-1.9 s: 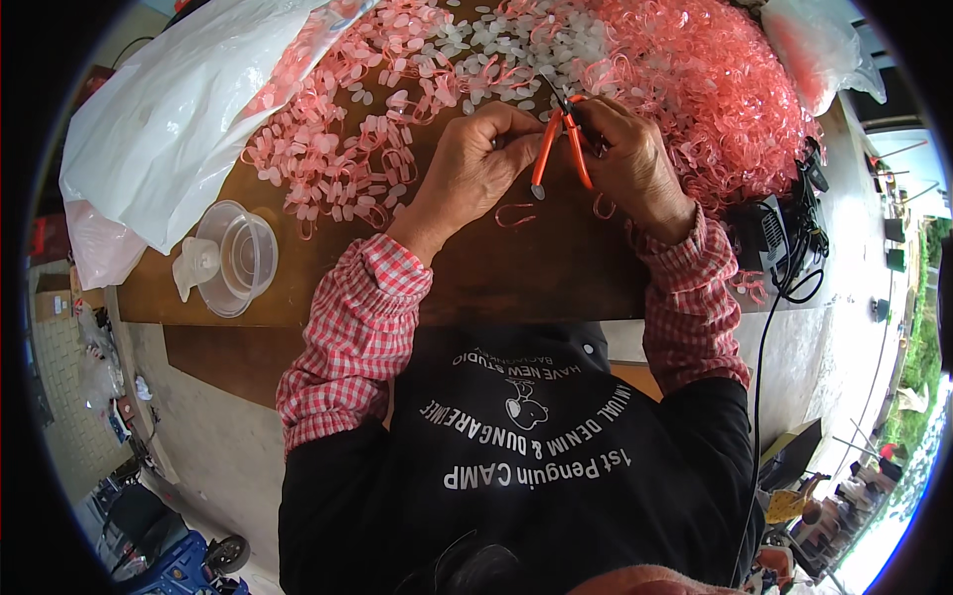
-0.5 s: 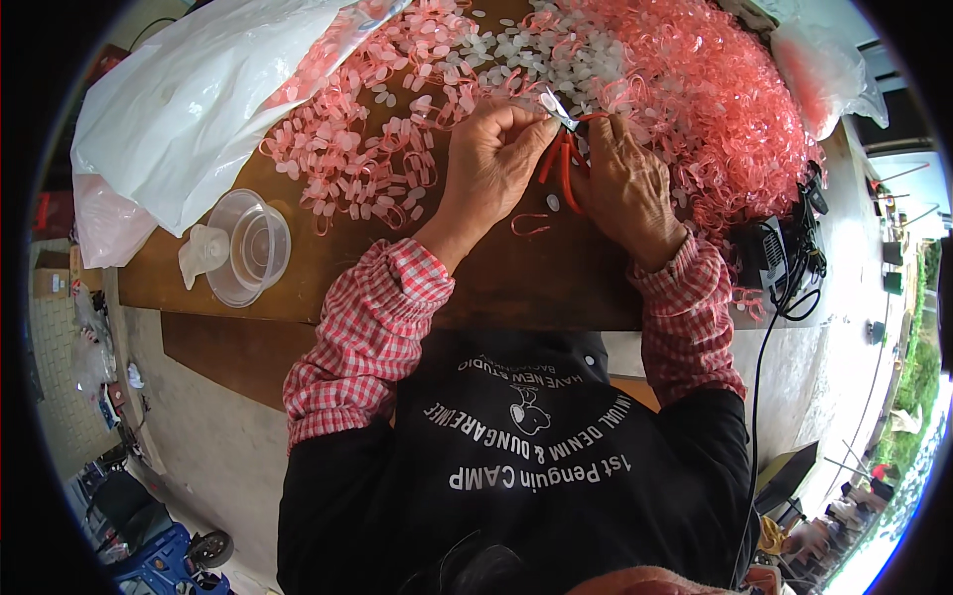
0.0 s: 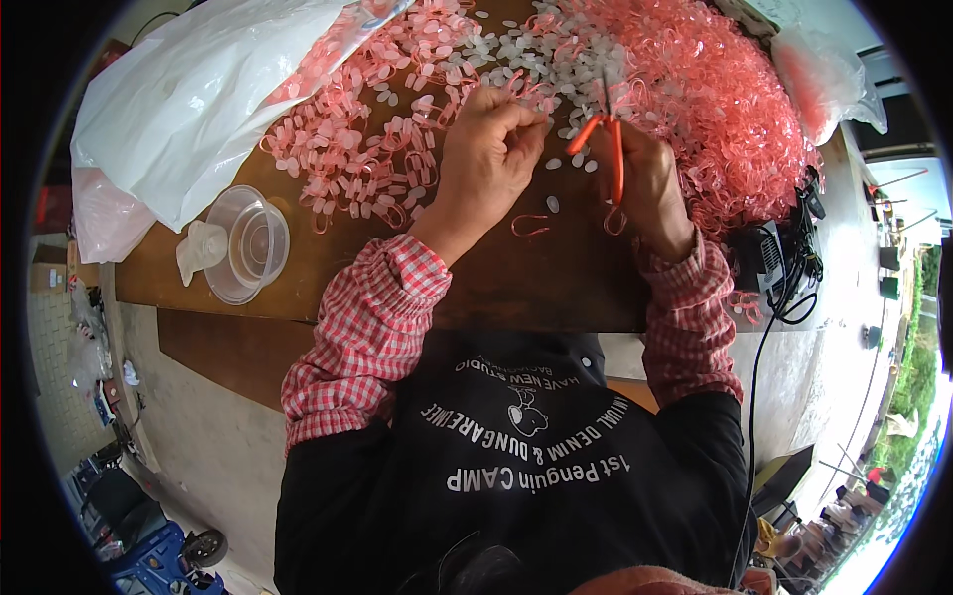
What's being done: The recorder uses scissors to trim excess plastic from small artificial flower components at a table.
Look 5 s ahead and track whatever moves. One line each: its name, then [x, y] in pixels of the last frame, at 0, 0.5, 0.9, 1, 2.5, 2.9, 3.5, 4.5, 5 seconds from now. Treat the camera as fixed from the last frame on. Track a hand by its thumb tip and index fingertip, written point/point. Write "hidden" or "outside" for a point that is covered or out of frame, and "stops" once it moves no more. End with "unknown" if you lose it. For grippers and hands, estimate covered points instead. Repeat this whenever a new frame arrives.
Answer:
orange-handled scissors: [610, 131] [605, 128] [614, 119] [630, 111] [589, 124] [589, 127] [582, 124] [567, 141] [621, 112]
small pink plastic piece: [546, 106] [572, 148] [582, 148] [590, 149] hidden hidden hidden hidden hidden
small pink plastic piece: hidden hidden hidden hidden [568, 135] [563, 132] [546, 102] [542, 104] [572, 120]
left hand: [546, 131]/[540, 129] [554, 167]/[561, 154] [562, 162]/[569, 156] [564, 167]/[571, 162] [553, 147]/[562, 125] [548, 132]/[553, 110] [535, 127]/[534, 118] [546, 130]/[537, 123] [553, 122]/[557, 131]
right hand: [584, 146]/[590, 148] [583, 157]/[578, 154] [591, 131]/[588, 137] [601, 122]/[597, 130] [571, 150]/[567, 134] [571, 153]/[569, 137] [568, 150]/[595, 112] [573, 149]/[593, 148] [584, 134]/[588, 112]

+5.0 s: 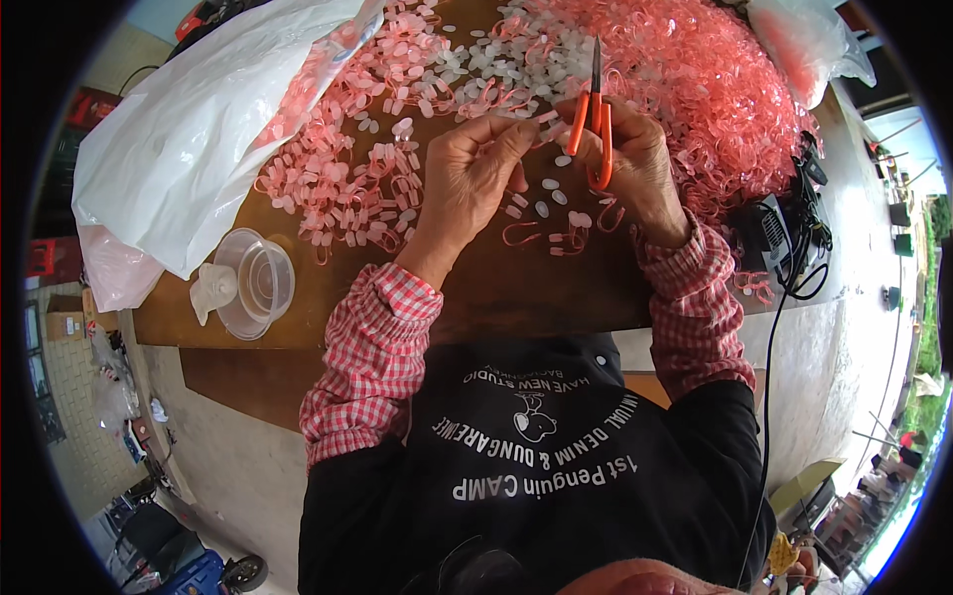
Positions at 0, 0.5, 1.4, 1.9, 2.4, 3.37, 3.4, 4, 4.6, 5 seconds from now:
orange-handled scissors: [596, 107] [567, 124] [551, 133] [555, 140] [560, 140] [613, 100] [630, 98] [620, 93] [555, 145] [549, 144]
small pink plastic piece: [548, 123] [538, 115] [518, 101] [520, 105] [522, 107] hidden hidden hidden hidden hidden
small pink plastic piece: hidden hidden hidden hidden hidden [547, 143] [561, 144] [559, 150] [516, 122] [514, 120]
left hand: [528, 129]/[535, 137] [539, 153]/[532, 152] [505, 116]/[511, 105] [506, 120]/[516, 118] [498, 126]/[515, 125] [543, 171]/[534, 150] [544, 172]/[535, 149] [569, 166]/[562, 166] [518, 134]/[527, 124] [519, 134]/[525, 136]
right hand: [562, 136]/[564, 112] [553, 148]/[555, 126] [536, 174]/[562, 116] [552, 154]/[570, 130] [548, 153]/[574, 132] [590, 115]/[588, 107] [607, 101]/[600, 99] [606, 102]/[611, 91] [561, 168]/[570, 122] [557, 164]/[570, 128]

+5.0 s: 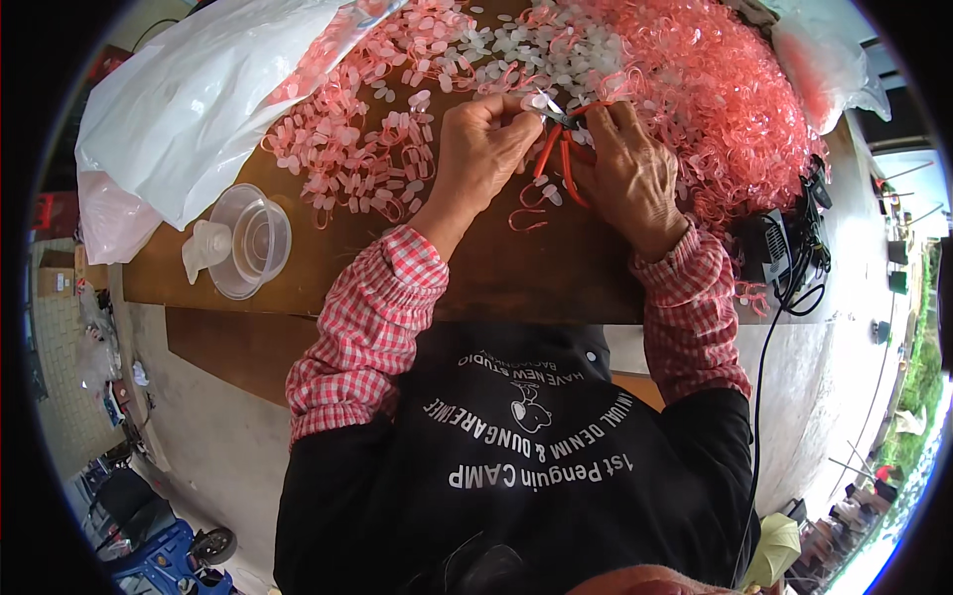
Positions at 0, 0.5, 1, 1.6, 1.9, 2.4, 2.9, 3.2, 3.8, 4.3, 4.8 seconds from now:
orange-handled scissors: [564, 131] [603, 121] [581, 126] [617, 112] [574, 132] [574, 132] [623, 110] [601, 116] [664, 92] [631, 92] [587, 128]
small pink plastic piece: [533, 103] [532, 97] [530, 94] [527, 91] [538, 93] [543, 98] [548, 103] [571, 119] hidden hidden hidden
small pink plastic piece: hidden hidden hidden hidden hidden hidden hidden hidden hidden [552, 164] [551, 92]
left hand: [537, 117]/[542, 120] [536, 105]/[542, 104] [563, 151]/[560, 145] [544, 116]/[542, 117] [553, 124]/[551, 123] [553, 124]/[549, 131] [546, 125]/[548, 125] [561, 134]/[562, 135] [560, 133]/[548, 116] [538, 179]/[533, 168] [548, 113]/[552, 102]
right hand: [571, 151]/[587, 117] [586, 134]/[594, 132] [570, 152]/[572, 118] [606, 119]/[615, 107] [573, 152]/[592, 118] [575, 142]/[592, 128] [588, 127]/[594, 109] [567, 143]/[580, 127] [649, 85]/[658, 81] [620, 107]/[636, 89] [580, 159]/[597, 107]

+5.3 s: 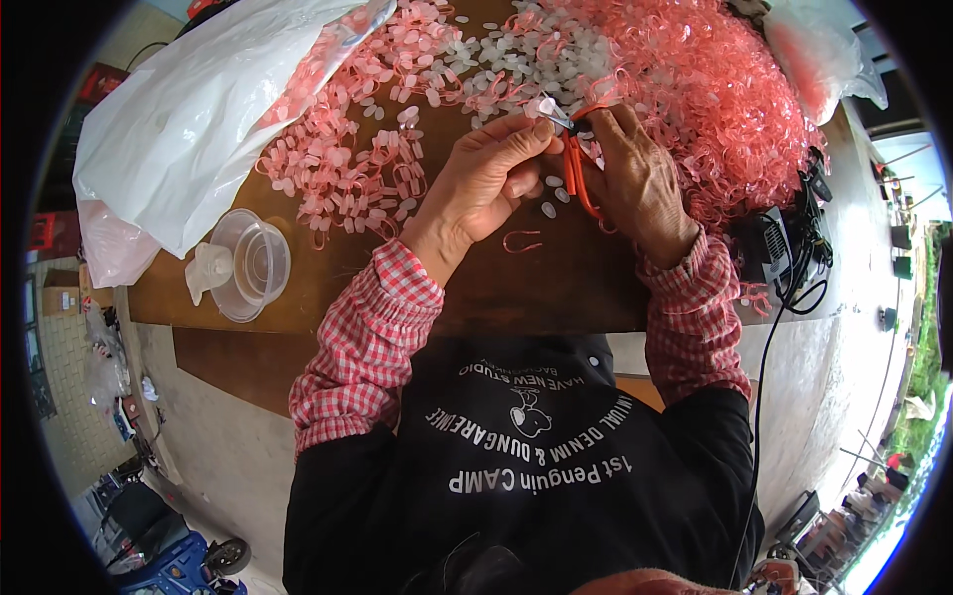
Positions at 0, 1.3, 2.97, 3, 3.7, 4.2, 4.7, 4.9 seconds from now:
orange-handled scissors: [572, 138] [631, 105] [581, 144] [586, 139] [608, 112] [624, 117] [607, 122] [606, 122]
small pink plastic piece: [541, 107] [582, 150] [538, 110] [537, 108] [573, 143] hidden hidden hidden
left hand: [537, 127]/[543, 125] [562, 154]/[562, 153] [545, 133]/[536, 128] [542, 132]/[534, 127] [567, 160]/[562, 144] [455, 94]/[448, 94] [455, 82]/[432, 78] [456, 91]/[443, 82]
right hand: [573, 159]/[585, 119] [588, 133]/[593, 123] [578, 155]/[595, 158] [579, 155]/[594, 159] [594, 130]/[604, 129] [623, 123]/[642, 129] [604, 127]/[630, 134] [601, 130]/[630, 135]

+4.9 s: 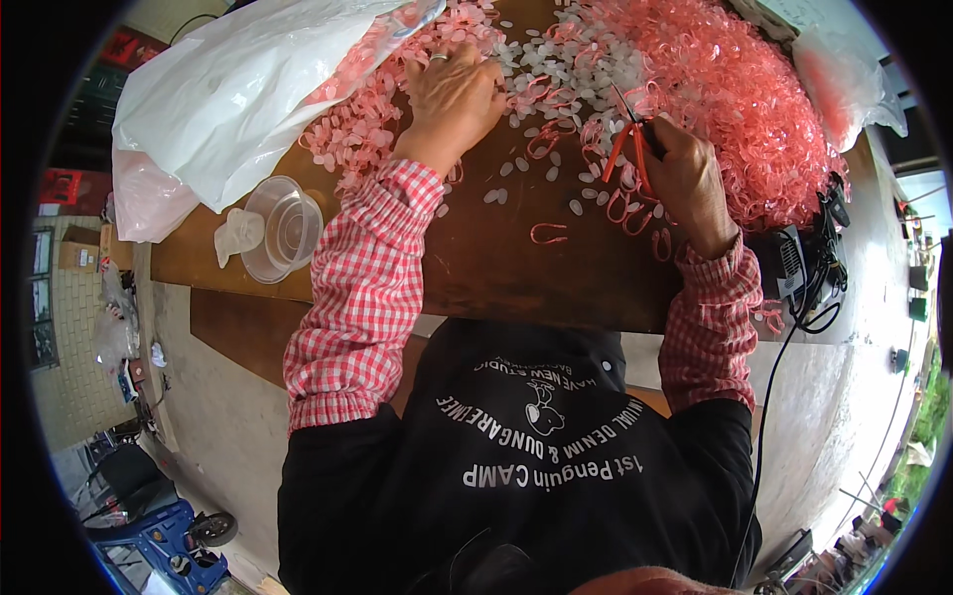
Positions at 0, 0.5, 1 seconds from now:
small pink plastic piece: hidden [513, 91] [592, 144]
left hand: [496, 91]/[484, 82] [494, 117]/[494, 107] [579, 162]/[583, 155]
right hand: [630, 138]/[657, 145] [623, 140]/[639, 141] [591, 140]/[600, 135]

